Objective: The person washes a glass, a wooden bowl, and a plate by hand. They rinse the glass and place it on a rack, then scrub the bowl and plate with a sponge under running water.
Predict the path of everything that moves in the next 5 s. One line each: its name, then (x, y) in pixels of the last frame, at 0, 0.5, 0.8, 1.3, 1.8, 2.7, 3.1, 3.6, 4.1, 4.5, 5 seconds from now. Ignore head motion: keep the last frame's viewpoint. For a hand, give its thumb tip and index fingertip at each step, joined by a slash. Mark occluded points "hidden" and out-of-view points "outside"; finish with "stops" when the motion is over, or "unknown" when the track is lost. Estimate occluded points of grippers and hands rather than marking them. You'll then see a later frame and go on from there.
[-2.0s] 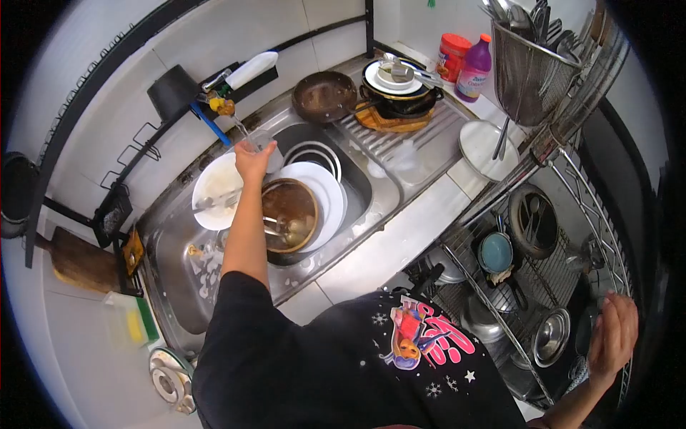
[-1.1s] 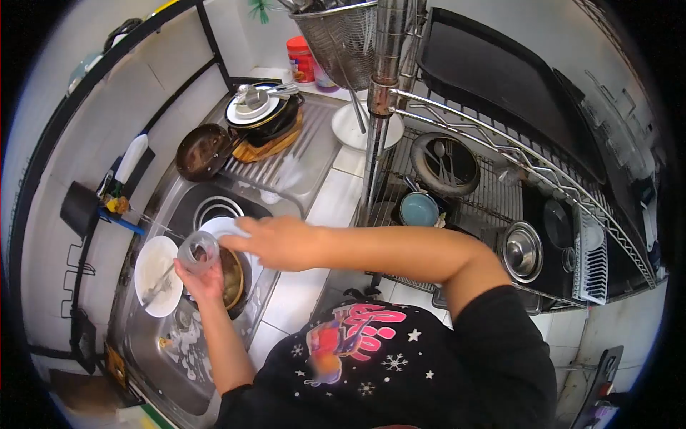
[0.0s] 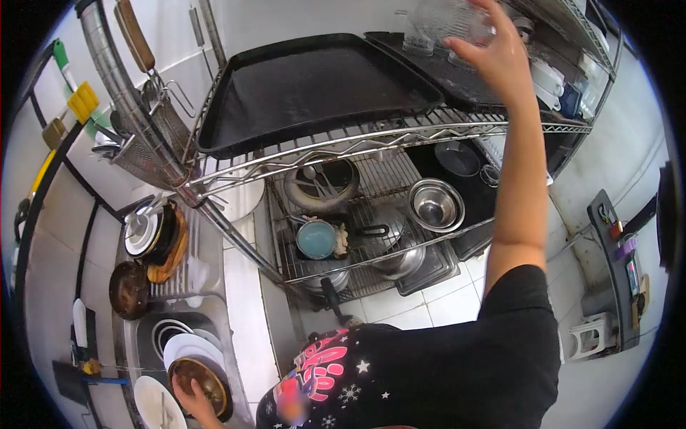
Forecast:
large wooden bowl: (199, 386) (199, 386) (199, 386) (199, 386) (199, 386) (198, 387) (209, 386) (171, 361) (146, 338) (169, 358) (170, 347)
bunch of metal spoons and forks: (194, 403) (194, 403) (194, 403) (194, 403) (201, 401) (161, 407) (178, 407) (206, 403) (192, 382) (208, 397) (196, 387)
left hand: (191, 383)/(174, 376) (215, 380)/(202, 374) (227, 386)/(216, 381) (221, 385)/(208, 373) (209, 395)/(208, 392) (173, 416)/(174, 420) (192, 409)/(202, 415) (211, 398)/(213, 400) (203, 387)/(195, 384) (205, 404)/(199, 400) (217, 384)/(220, 384)
right hand: (457, 44)/outside (435, 31)/(439, 20) (413, 6)/outside (230, 235)/(195, 233) (180, 354)/(174, 356) (189, 369)/(192, 358) (195, 364)/(186, 353) (158, 350)/(139, 338) (139, 327)/(127, 308) (156, 340)/(147, 324) (156, 331)/(149, 314)

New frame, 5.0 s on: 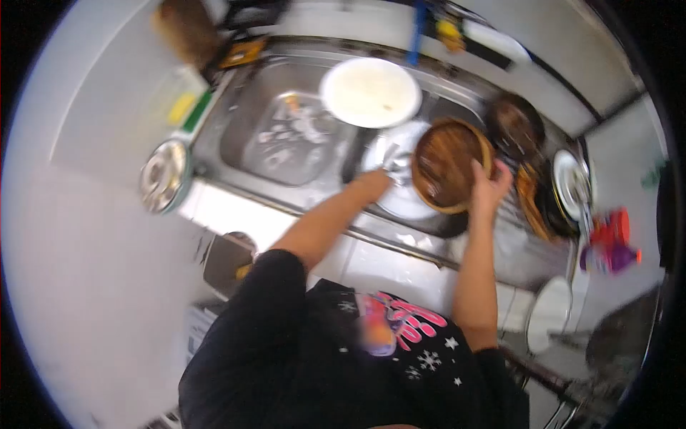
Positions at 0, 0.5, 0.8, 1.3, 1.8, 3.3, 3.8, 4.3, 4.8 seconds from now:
large wooden bowl: (450, 165) (433, 164) (426, 167) (393, 171) (393, 171) (393, 171) (404, 171) (414, 169) (410, 172)
yellow and green sponge: (181, 108) (181, 108) (181, 108) (181, 108) (181, 108) (401, 159) (405, 171) (414, 149) (386, 185)
bunch of metal spoons and forks: (392, 163) (375, 158) hidden hidden hidden hidden hidden hidden hidden
left hand: (386, 186)/(384, 187) (385, 192)/(388, 190) (365, 184)/(368, 180) (187, 244)/(187, 231) (147, 104)/(153, 92) (402, 163)/(394, 161) (371, 168)/(365, 151) (388, 164)/(377, 146) (385, 151)/(380, 140)
right hand: (476, 162)/(496, 161) (462, 170)/(473, 176) (459, 176)/(463, 175) (458, 177)/(463, 175) (459, 192)/(462, 191) (402, 175)/(401, 145) (409, 187)/(413, 159) (411, 160)/(423, 143) (391, 195)/(385, 182)

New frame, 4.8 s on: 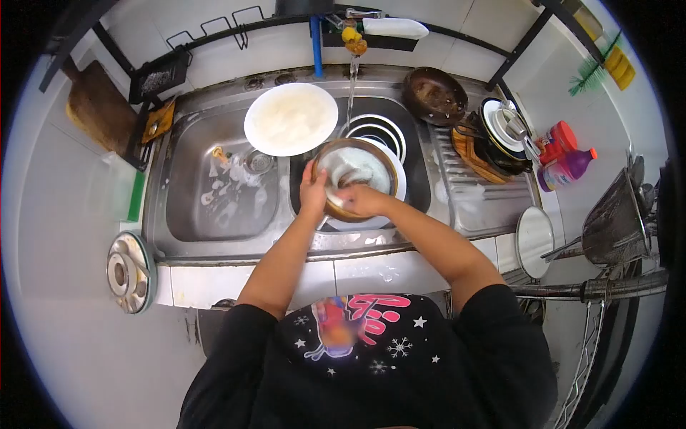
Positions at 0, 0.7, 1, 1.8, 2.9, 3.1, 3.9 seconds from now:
large wooden bowl: (355, 179) (361, 181) (363, 182) (359, 183) (360, 181) (363, 186) (378, 178)
yellow and green sponge: (337, 199) (345, 160) (328, 179) (375, 173) (359, 204) (349, 178) (392, 137)
left hand: (325, 170)/(315, 160) (323, 169)/(323, 164) (321, 165)/(327, 167) (331, 176)/(324, 163) (335, 173)/(325, 158) (338, 175)/(330, 159) (322, 150)/(329, 165)
right hand: (347, 208)/(336, 197) (354, 157)/(352, 147) (332, 183)/(330, 164) (376, 173)/(374, 169) (369, 212)/(361, 203) (353, 187)/(354, 172) (398, 157)/(379, 140)

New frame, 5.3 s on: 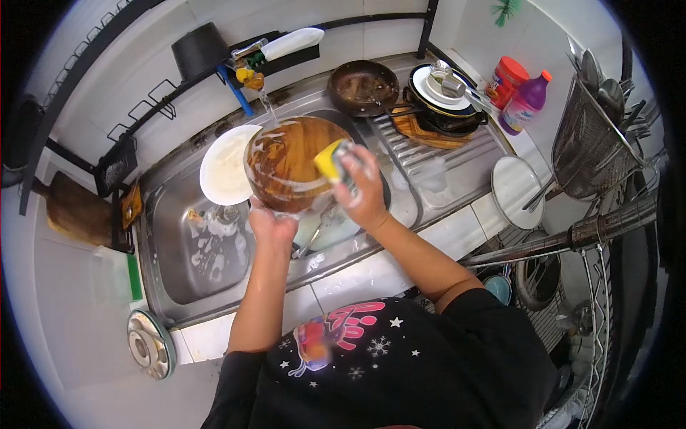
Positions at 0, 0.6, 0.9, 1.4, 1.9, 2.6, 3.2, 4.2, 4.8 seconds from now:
large wooden bowl: (298, 165) (299, 166) (298, 173) (303, 178) (296, 139) (299, 126) (295, 134) (269, 145) (294, 152)
yellow and green sponge: (334, 163) (292, 133) (319, 130) (392, 152) (422, 160) stops
left hand: (255, 189)/(273, 171) (241, 181)/(261, 175) (240, 189)/(262, 184) (253, 191)/(274, 183) (257, 155)/(272, 144) (269, 111)/(257, 109) (289, 108)/(275, 95) (223, 134)/(240, 135) (246, 145)/(263, 143)
right hand: (337, 183)/(341, 154) (295, 177)/(282, 156) (319, 157)/(307, 134) (392, 166)/(382, 144) (346, 140)/(329, 147) (340, 131)/(325, 124) (339, 137)/(320, 131) (315, 132)/(300, 137) (336, 119)/(322, 124)

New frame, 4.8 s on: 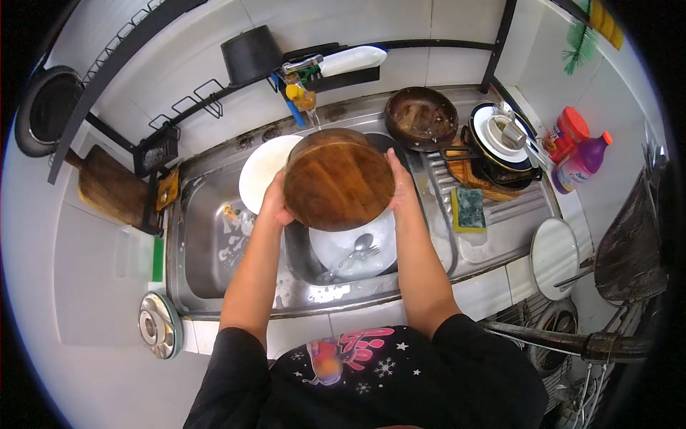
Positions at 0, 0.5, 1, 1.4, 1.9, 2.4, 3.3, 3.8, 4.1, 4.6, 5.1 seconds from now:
large wooden bowl: (339, 179) (349, 169) (357, 159) (355, 139) (322, 158) (334, 162) (325, 151) (335, 149) (349, 140) (342, 156) (341, 180)
left hand: (289, 164)/(308, 163) (305, 127)/(319, 136) (319, 174)/(325, 171) (320, 160)/(336, 158) (329, 172)/(290, 162) (316, 165)/(290, 162) (357, 164)/(356, 135) (344, 158)/(316, 133) (371, 201)/(356, 190) (315, 209)/(312, 198) (332, 160)/(321, 172)
right hand: (388, 152)/(373, 153) (403, 152)/(395, 151) (391, 159)/(396, 152) (387, 154)/(403, 128) (350, 183)/(346, 177) (363, 177)/(370, 164) (357, 173)/(375, 151) (362, 173)/(386, 142) (381, 166)/(402, 142) (382, 168)/(375, 151) (384, 155)/(367, 156)

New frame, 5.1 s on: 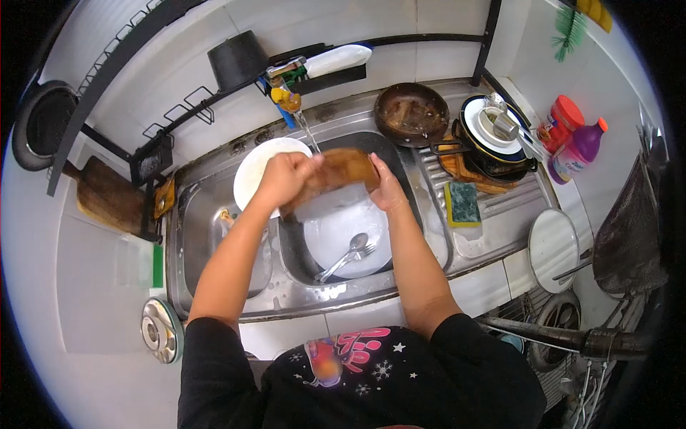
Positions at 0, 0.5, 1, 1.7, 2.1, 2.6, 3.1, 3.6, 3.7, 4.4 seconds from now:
large wooden bowl: (331, 180) (321, 166) (316, 160) (237, 216) (258, 256) (244, 263) hidden hidden hidden hidden
left hand: (320, 161)/(310, 173) (302, 131)/(294, 128) (345, 204)/(348, 166) (229, 260)/(220, 215) (234, 292)/(225, 253) (221, 301)/(209, 259) unknown
right hand: (374, 153)/(357, 155) (360, 157)/(352, 154) (355, 165)/(345, 161) (318, 184)/(301, 204) (316, 200)/(312, 206) (318, 200)/(317, 203) (320, 200)/(321, 201) (322, 198)/(322, 198) (322, 197)/(322, 197) (336, 181)/(333, 184)

